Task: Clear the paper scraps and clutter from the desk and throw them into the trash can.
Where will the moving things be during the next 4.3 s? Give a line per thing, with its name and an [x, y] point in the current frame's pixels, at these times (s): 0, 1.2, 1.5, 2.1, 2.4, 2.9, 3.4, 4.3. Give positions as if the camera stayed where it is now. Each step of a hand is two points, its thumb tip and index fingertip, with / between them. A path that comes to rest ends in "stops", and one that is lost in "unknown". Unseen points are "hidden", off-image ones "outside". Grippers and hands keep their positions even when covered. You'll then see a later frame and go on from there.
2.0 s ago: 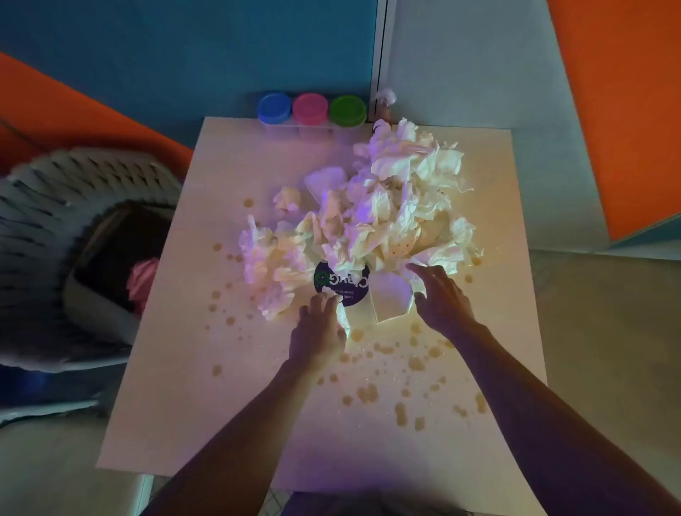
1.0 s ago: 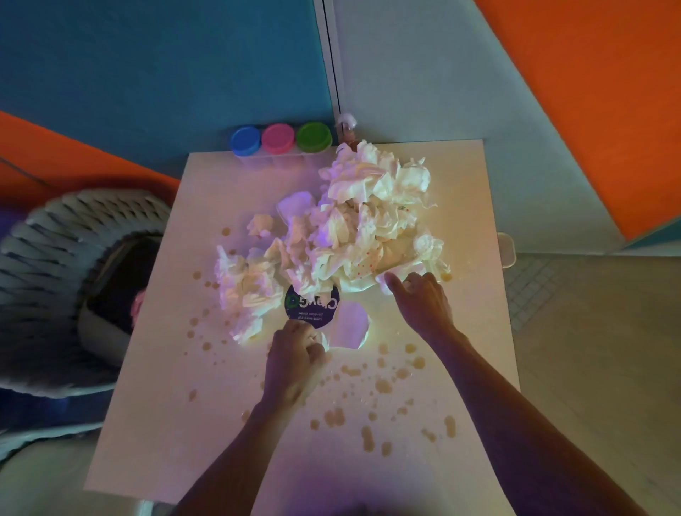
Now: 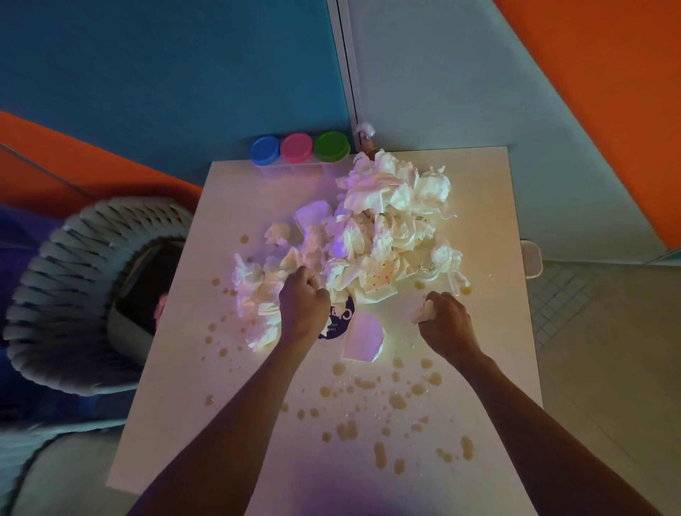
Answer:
crumpled white tissue wad: [317, 289] [313, 334] [298, 373] [279, 404] [254, 392] [207, 368] [189, 357] [224, 351]
crumpled white tissue scrap: [424, 312] [380, 314] [365, 344] [317, 441] [284, 428] hidden hidden hidden
small crumpled white tissue: [262, 335] [262, 335] [262, 335] [262, 335] [262, 335] [262, 335] [262, 339] [295, 361]
left hand: [314, 297]/[315, 293] [306, 305]/[298, 310] [283, 331]/[276, 328] [274, 373]/[274, 373] [270, 376]/[257, 358] [216, 375]/[215, 358] [202, 353]/[195, 339] [240, 349]/[234, 353]
right hand: [428, 321]/[423, 311] [359, 323]/[368, 325] [352, 359]/[348, 350] [295, 424]/[281, 410] [269, 415]/[249, 397] [261, 354]/[258, 327] [268, 351]/[262, 333] [283, 361]/[292, 361]

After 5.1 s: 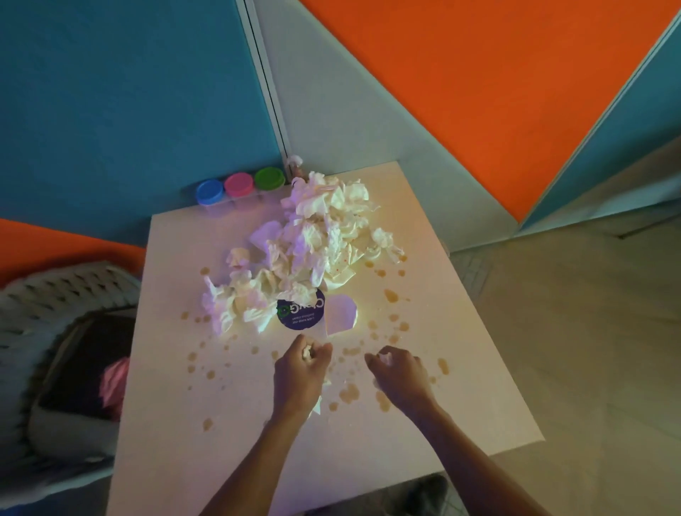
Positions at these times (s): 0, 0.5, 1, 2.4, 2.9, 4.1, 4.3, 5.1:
crumpled white tissue wad: [309, 354] [277, 346] hidden [211, 337] [211, 346] [254, 354] [248, 357] [204, 379]
small crumpled white tissue: [384, 360] [366, 347] [324, 317] [296, 302] [300, 321] [329, 340] [322, 339] hidden
left hand: [330, 346]/[320, 356] [284, 339]/[286, 336] [283, 299]/[283, 275] [210, 334]/[218, 337] [209, 355]/[208, 353] [261, 351]/[257, 365] [250, 360]/[252, 354] [205, 375]/[192, 397]
right hand: [372, 358]/[379, 375] [361, 346]/[352, 340] [321, 321]/[318, 309] [295, 309]/[292, 293] [300, 326]/[307, 317] [324, 346]/[314, 351] [320, 344]/[312, 350] [261, 351]/[283, 353]

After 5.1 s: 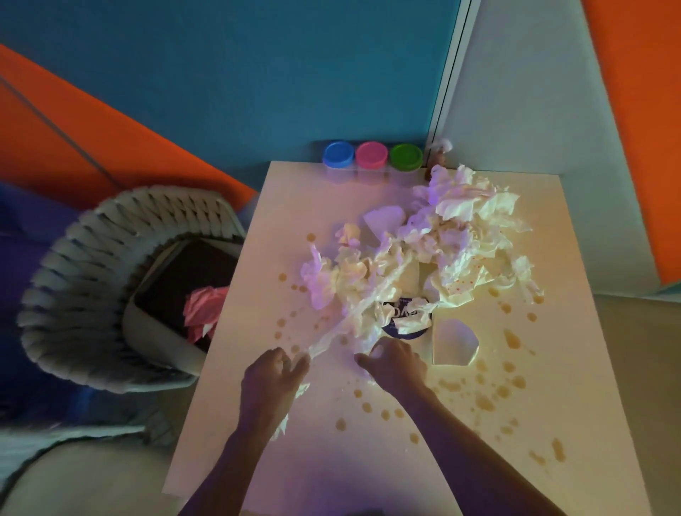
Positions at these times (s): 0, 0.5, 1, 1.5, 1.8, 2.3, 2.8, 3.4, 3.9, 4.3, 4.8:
crumpled white tissue wad: [299, 364] [291, 364] [326, 352] [341, 361] [326, 357] [332, 364] [380, 370] [540, 467] outside outside outside
small crumpled white tissue: hidden hidden hidden [366, 359] [371, 355] [380, 352] [441, 406] outside outside outside outside
left hand: [301, 360]/[285, 379] [275, 365]/[286, 359] [312, 360]/[318, 332] [341, 367]/[335, 361] [324, 362]/[326, 356] [321, 362]/[335, 363] [377, 378]/[370, 379] [539, 460]/[542, 481] outside outside outside
right hand: [357, 353]/[379, 364] [363, 350]/[373, 325] [362, 351]/[364, 328] [362, 360]/[365, 349] [363, 355]/[368, 349] [376, 357]/[379, 354] [434, 384]/[428, 387] [608, 515]/[593, 500] outside outside outside

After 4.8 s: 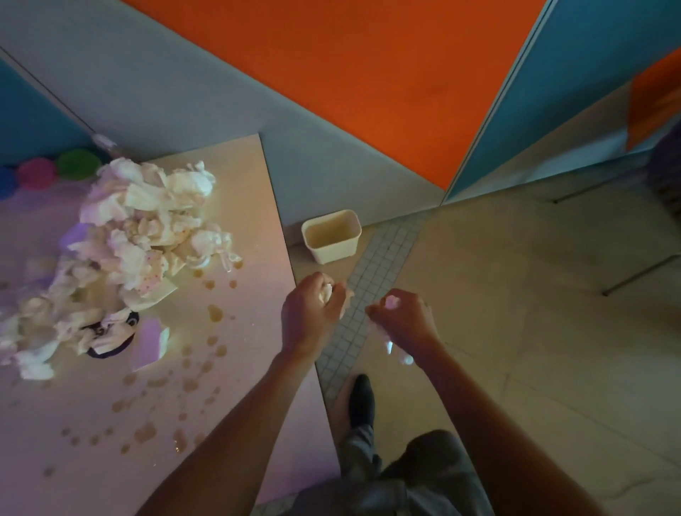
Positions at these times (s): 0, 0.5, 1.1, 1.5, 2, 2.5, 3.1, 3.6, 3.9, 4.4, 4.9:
crumpled white tissue wad: [328, 294] [341, 268] [364, 230] [337, 198] [328, 180] [338, 192] [329, 208] hidden hidden hidden [327, 238]
small crumpled white tissue: [392, 325] [397, 284] [407, 238] [392, 213] [371, 196] [364, 192] [346, 199] hidden hidden hidden [341, 212]
left hand: [344, 283]/[332, 291] [351, 255]/[341, 264] [371, 214]/[368, 226] [342, 185]/[337, 198] [332, 167]/[326, 177] [338, 182]/[334, 190] [330, 200]/[329, 208] [331, 224]/[332, 229] [334, 233]/[334, 234] [331, 241]/[330, 239] [339, 222]/[333, 218]
right hand: [372, 309]/[381, 316] [381, 282]/[375, 270] [393, 228]/[392, 237] [368, 200]/[377, 208] [355, 173]/[356, 187] [353, 177]/[353, 184] [341, 195]/[339, 200] [334, 225]/[334, 229] [332, 227]/[336, 227] [338, 230]/[338, 234] [345, 207]/[342, 207]

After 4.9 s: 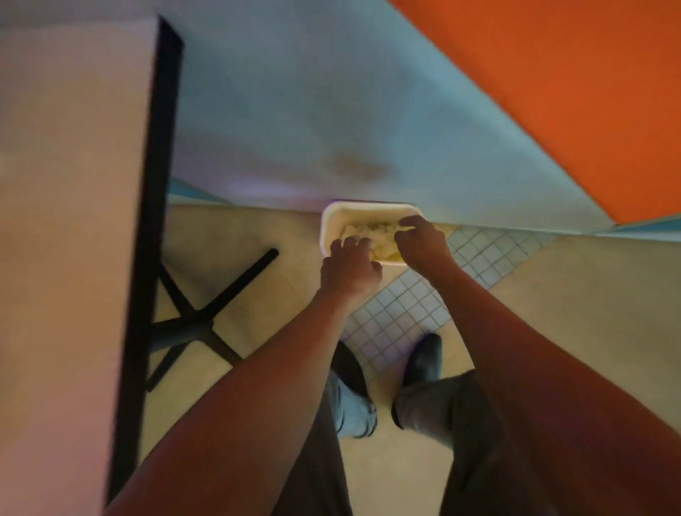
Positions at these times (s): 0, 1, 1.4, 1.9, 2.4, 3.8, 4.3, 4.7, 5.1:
left hand: [375, 262]/[371, 242] outside/[80, 396] unknown
right hand: [398, 237]/[396, 227] [223, 433]/[238, 341] unknown

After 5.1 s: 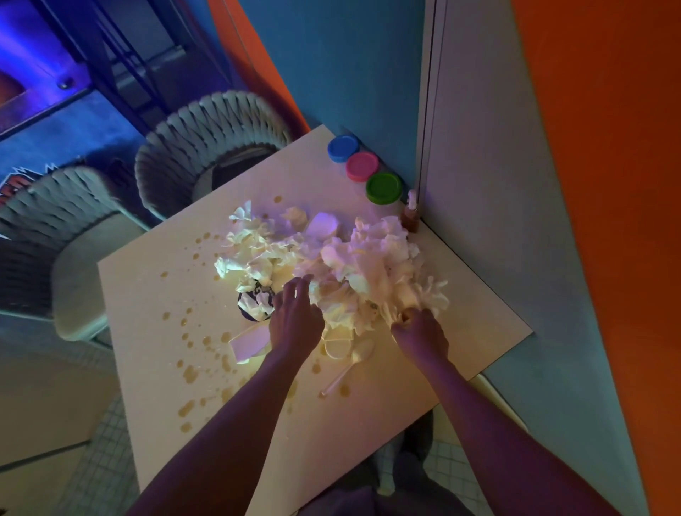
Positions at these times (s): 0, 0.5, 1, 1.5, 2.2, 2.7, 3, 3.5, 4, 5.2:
twisted white tissue: [404, 317] [404, 307] [403, 296] [408, 290] [423, 301] [420, 294] [404, 294] [368, 296] [337, 298] [382, 312]
large crumpled white tissue: [360, 264] [360, 264] [360, 264] [360, 264] [370, 279] [340, 259] [316, 251] [282, 287] [269, 320] [326, 308]
left hand: [313, 309]/[309, 275] [305, 305]/[307, 277] [266, 307]/[284, 292] [341, 301]/[339, 263] [364, 274]/[364, 267] [342, 258]/[334, 252] [317, 250]/[305, 251] [262, 292]/[276, 287] [267, 324]/[262, 322] [326, 310]/[318, 305]
right hand: [395, 327]/[399, 318] [397, 318]/[406, 329] [404, 309]/[394, 293] [384, 292]/[396, 296] [421, 315]/[413, 307] [410, 307]/[405, 299] [389, 299]/[387, 294] [310, 321]/[329, 291] [329, 305]/[338, 288] [381, 320]/[369, 317]

